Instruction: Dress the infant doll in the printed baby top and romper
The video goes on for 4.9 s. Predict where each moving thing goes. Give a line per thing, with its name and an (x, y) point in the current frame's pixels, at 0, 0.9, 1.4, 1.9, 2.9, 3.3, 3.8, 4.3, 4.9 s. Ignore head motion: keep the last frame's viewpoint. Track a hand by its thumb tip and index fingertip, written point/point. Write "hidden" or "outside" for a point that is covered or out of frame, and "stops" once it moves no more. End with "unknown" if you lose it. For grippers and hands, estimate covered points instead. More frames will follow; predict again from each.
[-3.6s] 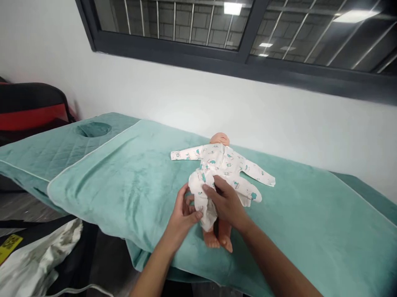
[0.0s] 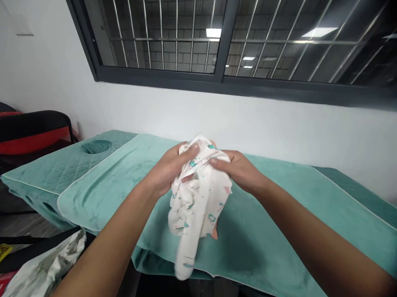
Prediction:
white printed baby pants: (197, 194) (202, 197) (195, 201) (200, 202) (198, 247) (204, 239) (210, 221) (208, 210) (206, 206)
infant doll: (201, 150) (201, 150) (201, 150) (201, 150) (201, 150) (217, 178) (217, 177) (210, 178) (210, 178)
left hand: (204, 152)/(203, 158) (203, 162)/(206, 159) (199, 161)/(204, 162) (197, 170)/(204, 169) (220, 224)/(221, 226) (221, 229)/(228, 219) (207, 194)/(214, 191) (214, 191)/(209, 190) (215, 174)/(210, 181)
right hand: (210, 166)/(207, 170) (209, 192)/(196, 187) (203, 186)/(190, 187) unknown

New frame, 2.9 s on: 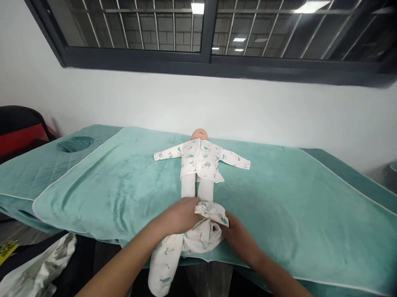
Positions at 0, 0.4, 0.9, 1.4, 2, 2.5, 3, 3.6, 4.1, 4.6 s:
white printed baby pants: (189, 239) (193, 232) (199, 212) (197, 202) (194, 198) (194, 200) (192, 195) (190, 196) (190, 197) (194, 194)
left hand: (210, 214)/(213, 216) (211, 221)/(219, 209) (197, 185)/(205, 181) (204, 182)/(199, 181) (204, 164)/(199, 171) (202, 183)/(203, 182) (192, 166)/(194, 171) (190, 164)/(192, 170) (191, 170)/(192, 171) (187, 172)/(189, 171)
right hand: (213, 220)/(205, 209) (219, 213)/(215, 212) (219, 202)/(211, 194) (226, 189)/(224, 187) (211, 182)/(204, 176) (208, 171)/(207, 171) (198, 174)/(194, 174) (196, 201)/(188, 194) (190, 189)/(186, 188) (193, 186)/(188, 185)

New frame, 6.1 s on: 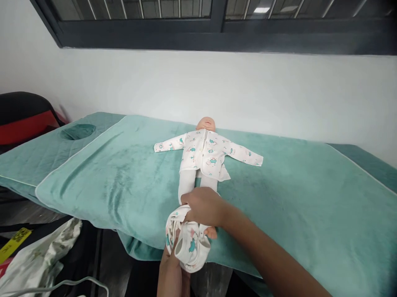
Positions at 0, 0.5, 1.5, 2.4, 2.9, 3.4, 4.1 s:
white printed baby pants: (189, 238) (182, 234) (189, 203) (189, 200) stops
white printed long-sleeved baby top: (204, 153) (204, 153) (204, 153) (198, 147) (197, 153) (186, 147) (186, 147)
right hand: (185, 217)/(189, 212) (181, 216)/(188, 211) (188, 203)/(185, 192) (205, 170)/(204, 166) (259, 171)/(260, 174) (203, 190)/(203, 192) (197, 187)/(197, 183)

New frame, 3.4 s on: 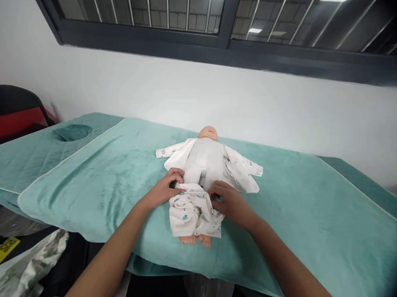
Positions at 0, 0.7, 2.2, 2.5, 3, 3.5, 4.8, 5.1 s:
white printed baby pants: (195, 211) (195, 212) (197, 210) (198, 204) (200, 196) (202, 192) (204, 191) (205, 191)
left hand: (184, 189)/(182, 186) (173, 188)/(179, 183) (179, 185)/(173, 190) (180, 185)/(174, 190) (188, 159)/(184, 162) (192, 154)/(187, 158) (192, 154)/(189, 159) (191, 160)/(190, 161)
right hand: (209, 201)/(210, 203) (204, 197)/(204, 193) (223, 189)/(228, 193) (225, 175)/(224, 174) (223, 162)/(222, 160) (220, 157)/(223, 162) (221, 153)/(224, 156) (224, 164)/(225, 169)

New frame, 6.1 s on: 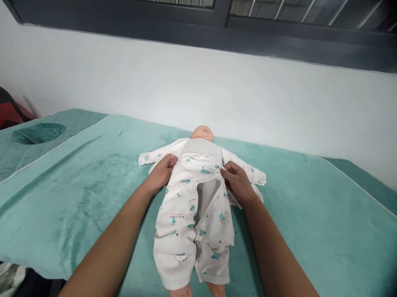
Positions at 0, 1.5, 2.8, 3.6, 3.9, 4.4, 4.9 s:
white printed baby pants: (196, 216) (195, 206) (195, 208) (197, 207) (197, 207) (203, 204) (205, 203)
infant doll: (200, 181) (200, 178) (200, 177) (199, 175) (200, 175) (203, 171) (203, 171)
left hand: (183, 167)/(176, 167) (190, 146)/(189, 152) (185, 146)/(182, 151) (181, 157)/(180, 164) (183, 169)/(185, 170) (186, 170)/(192, 166) (190, 170)/(193, 160)
right hand: (220, 170)/(228, 176) (220, 164)/(230, 173) (220, 158)/(222, 165) (219, 154)/(221, 159) (220, 157)/(221, 164) (220, 168)/(213, 162) (217, 168)/(211, 159)

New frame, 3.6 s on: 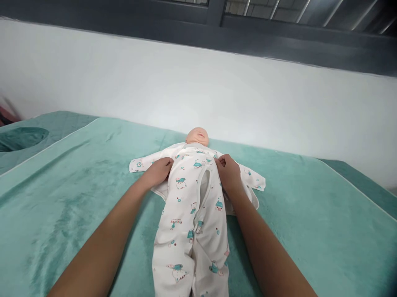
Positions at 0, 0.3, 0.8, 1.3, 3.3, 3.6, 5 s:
white printed baby pants: (192, 219) (193, 219) (199, 216) (201, 215) (201, 218) (204, 218) (198, 218)
left hand: (175, 163)/(175, 170) (177, 178)/(179, 179) (180, 179)/(187, 173) (184, 178)/(187, 167) (183, 178)/(186, 181) (184, 182)/(189, 180) (186, 169)/(189, 165)
right hand: (216, 159)/(218, 164) (217, 162)/(218, 170) (217, 175)/(210, 168) (214, 174)/(208, 165) (217, 187)/(210, 184) (217, 188)/(209, 183) unknown

